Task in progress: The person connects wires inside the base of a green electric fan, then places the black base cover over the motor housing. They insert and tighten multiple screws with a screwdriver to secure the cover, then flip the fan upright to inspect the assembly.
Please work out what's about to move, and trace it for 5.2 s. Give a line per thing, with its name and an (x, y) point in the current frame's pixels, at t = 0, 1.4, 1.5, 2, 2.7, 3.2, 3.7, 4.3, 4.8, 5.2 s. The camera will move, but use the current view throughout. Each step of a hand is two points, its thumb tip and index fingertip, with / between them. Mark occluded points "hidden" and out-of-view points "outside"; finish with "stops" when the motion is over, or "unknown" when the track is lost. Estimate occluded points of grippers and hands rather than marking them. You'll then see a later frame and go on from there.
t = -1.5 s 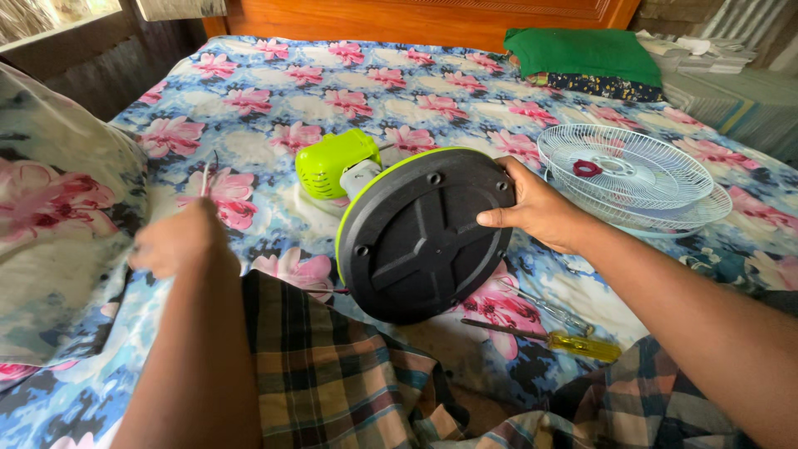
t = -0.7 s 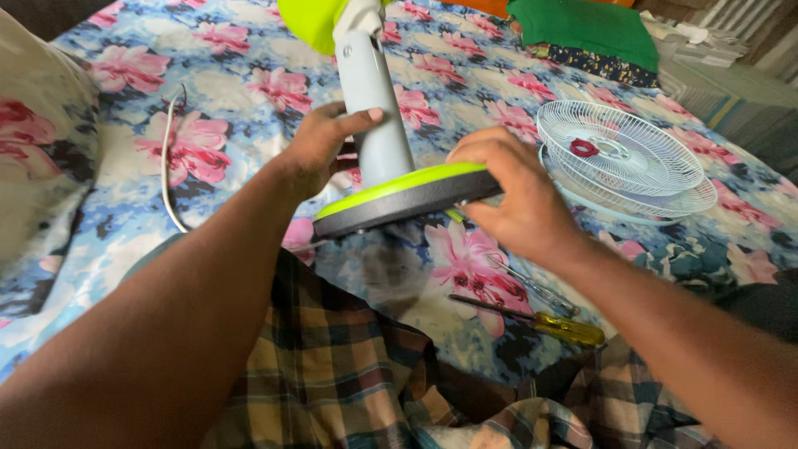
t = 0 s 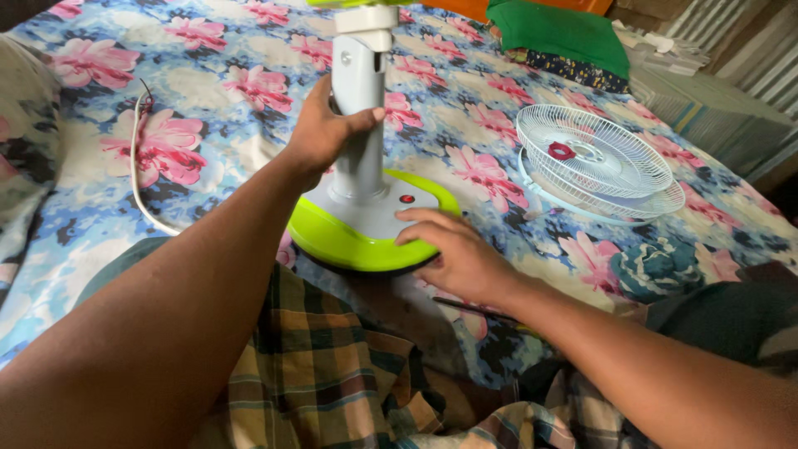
green electric fan body with black base: (362, 181) (357, 174) (356, 174) (358, 139) (358, 108) (321, 90) (305, 89) (271, 83) (245, 80) (228, 80)
left hand: (380, 115)/(355, 80) (341, 90)/(316, 74) (342, 92)/(319, 80) (335, 98)/(322, 106) (318, 19)/(357, 30) (287, 13)/(323, 25) (261, 26)/(295, 37) (248, 36)/(279, 46) (239, 40)/(269, 49) (230, 36)/(261, 45)
right hand: (422, 276)/(403, 244) (553, 196)/(540, 191) (553, 190)/(539, 186) (542, 183)/(539, 186) (515, 201)/(515, 201) (505, 208)/(504, 211) (498, 212)/(497, 213) (497, 212)/(493, 212) stops

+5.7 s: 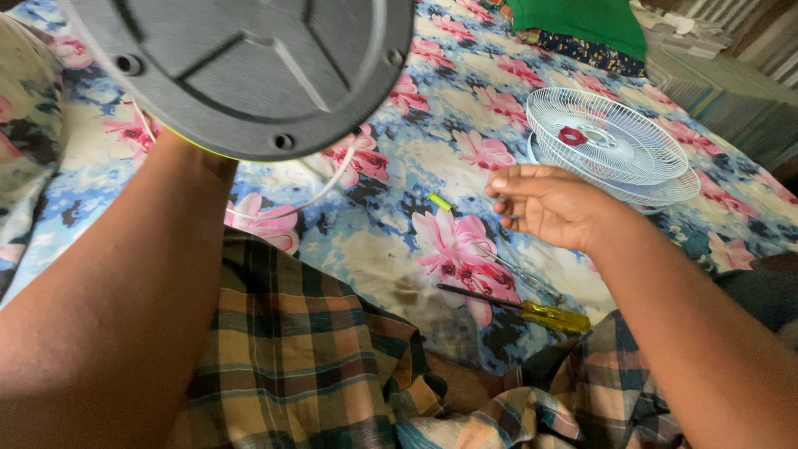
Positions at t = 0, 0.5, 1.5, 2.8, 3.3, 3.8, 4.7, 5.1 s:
green electric fan body with black base: (249, 60) (395, 131) (412, 175) (417, 172) (421, 174) (424, 173) (417, 175) (417, 174)
slim silver screwdriver: (525, 276) (525, 276) (525, 276) (573, 188) (562, 195) (547, 184) (533, 183) (550, 205)
small metal screw: hidden (466, 82) (474, 147) hidden hidden hidden hidden hidden
left hand: (242, 28)/(268, 39) (417, 121)/(444, 137) (410, 100)/(414, 134) (483, 161)/(451, 132) (488, 163)/(454, 132) (492, 164)/(455, 134) (484, 168)/(451, 116) (484, 163)/(463, 132)
right hand: (500, 182)/(497, 179) (478, 101)/(475, 79) (481, 152)/(501, 137) (593, 219)/(585, 217) (570, 221)/(580, 201) (577, 198)/(564, 210) (557, 204)/(549, 202) (546, 184)/(529, 210)

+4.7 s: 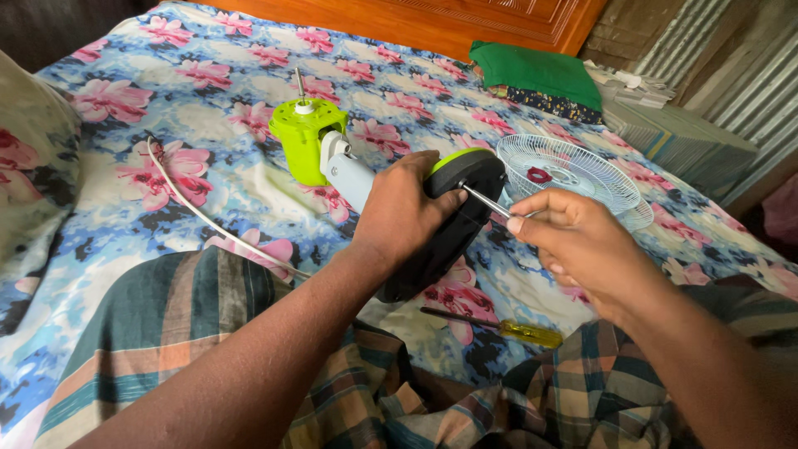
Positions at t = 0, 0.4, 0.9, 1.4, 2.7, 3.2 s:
slim silver screwdriver: (499, 208) (512, 225) (512, 213) (518, 234) (520, 228) (532, 244)
left hand: (459, 196)/(432, 156) (458, 193)/(441, 169) (455, 196)/(441, 162) (456, 195)/(438, 172) stops
right hand: (518, 224)/(513, 223) (508, 208)/(496, 229) (522, 208)/(496, 222) (509, 210)/(497, 219) (508, 198)/(491, 216) (518, 219)/(501, 229)

